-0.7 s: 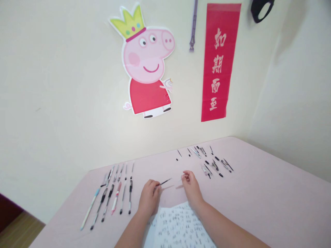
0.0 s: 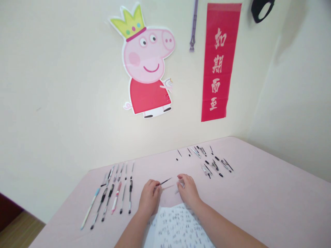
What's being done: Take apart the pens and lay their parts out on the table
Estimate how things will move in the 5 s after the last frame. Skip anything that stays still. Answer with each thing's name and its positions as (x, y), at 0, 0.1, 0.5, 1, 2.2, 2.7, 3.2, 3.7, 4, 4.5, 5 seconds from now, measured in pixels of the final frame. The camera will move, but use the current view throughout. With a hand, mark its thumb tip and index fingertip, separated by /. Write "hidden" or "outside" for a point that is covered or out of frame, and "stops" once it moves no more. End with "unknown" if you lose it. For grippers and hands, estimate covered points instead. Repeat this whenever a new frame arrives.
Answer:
clear pen barrel: (157, 187) (157, 187) (159, 188) (158, 187) (161, 186) (159, 186) (162, 186) (166, 187) (164, 183) (162, 184) (161, 184)
thin black pen refill: (164, 182) (165, 182) (169, 184) (166, 182) (173, 177) (177, 180) (175, 186) hidden hidden hidden hidden
left hand: (159, 187)/(161, 186) (159, 187)/(162, 186) (162, 188)/(165, 188) (160, 187)/(163, 187) (162, 187)/(165, 186) (159, 187)/(163, 185) (162, 190)/(167, 184) (165, 188)/(165, 182) (162, 185)/(160, 181) (161, 184)/(160, 178) (159, 183)/(159, 180)
right hand: (180, 184)/(177, 178) (179, 182)/(177, 177) (177, 181)/(175, 181) (180, 181)/(179, 183) (177, 184)/(171, 176) (181, 183)/(176, 178) (178, 186)/(173, 183) (172, 187)/(169, 185) stops

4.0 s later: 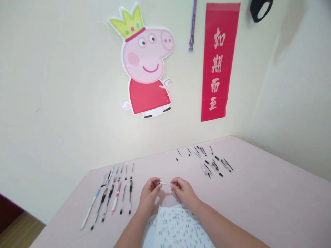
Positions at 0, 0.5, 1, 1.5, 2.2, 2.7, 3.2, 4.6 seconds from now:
clear pen barrel: (164, 183) (162, 184) (161, 184) (163, 185) (163, 184) (164, 185) (167, 187) (172, 188)
left hand: (162, 185)/(160, 181) (161, 184)/(160, 178) (159, 183)/(159, 180) (159, 183)/(159, 179) (157, 182)/(157, 182) (161, 186)/(160, 185) (164, 192)/(166, 188) (169, 200)/(174, 184)

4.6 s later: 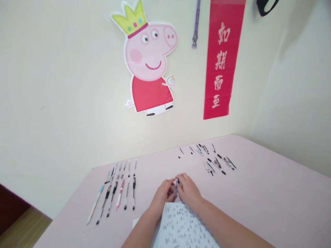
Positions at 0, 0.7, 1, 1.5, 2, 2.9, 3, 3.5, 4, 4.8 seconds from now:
clear pen barrel: (175, 185) (176, 188) hidden hidden hidden hidden hidden (195, 172) stops
thin black pen refill: (178, 180) (177, 179) (178, 177) (188, 172) (194, 167) stops
left hand: (172, 197)/(177, 181) (166, 187)/(169, 180) (167, 187)/(169, 180) (170, 186)/(172, 184) (171, 186)/(173, 188) stops
right hand: (180, 185)/(174, 180) (176, 190)/(174, 186) (181, 187)/(177, 184) (192, 179)/(186, 175) (199, 174)/(192, 169) (202, 174)/(193, 167) (201, 174)/(192, 167) (199, 185)/(198, 182) (202, 170)/(202, 173) (207, 168)/(205, 169)

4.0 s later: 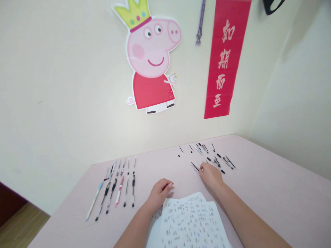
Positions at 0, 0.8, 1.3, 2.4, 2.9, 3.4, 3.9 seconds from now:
clear pen with black grip: (133, 189) (133, 189) (133, 189) (133, 189) (133, 189) (135, 176) (159, 179)
left hand: (172, 184)/(174, 187) (171, 184)/(173, 187) (172, 184)/(173, 187) (174, 194)/(175, 191) (154, 187)/(155, 186) (134, 183)/(136, 179) (154, 182)/(158, 173)
right hand: (202, 169)/(201, 171) (207, 167)/(205, 168) (203, 168)/(204, 171) (190, 174)/(187, 177) (176, 196)/(175, 198) (175, 200)/(176, 203) (175, 188)/(173, 187)

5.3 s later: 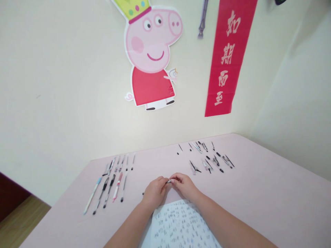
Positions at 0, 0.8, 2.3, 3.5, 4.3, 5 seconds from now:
left hand: (166, 185)/(170, 184) (160, 180)/(161, 180) (165, 185)/(169, 185) (166, 184)/(169, 185) (162, 181)/(166, 182) (165, 184)/(169, 183)

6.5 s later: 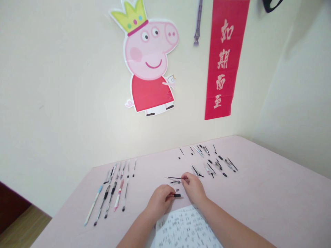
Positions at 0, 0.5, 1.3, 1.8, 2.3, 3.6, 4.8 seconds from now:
clear pen with black grip: (173, 196) (172, 196) (170, 188) (167, 187) (163, 174) (169, 156) (166, 160)
clear pen cap with black clip: (175, 182) (175, 182) (171, 185) hidden hidden hidden (171, 160)
thin black pen refill: (176, 178) (175, 178) (173, 187) (170, 186) hidden (172, 156) (173, 159)
left hand: (171, 198)/(176, 195) (168, 197)/(170, 194) (163, 188)/(166, 186) (160, 184)/(162, 182) (159, 184)/(162, 183) (160, 183)/(162, 183) (155, 186)/(158, 185)
right hand: (183, 180)/(181, 181) (180, 182)/(177, 179) (175, 193)/(171, 186) (176, 195)/(166, 188) (170, 178)/(164, 172) (171, 163)/(169, 156) (166, 204)/(162, 193)

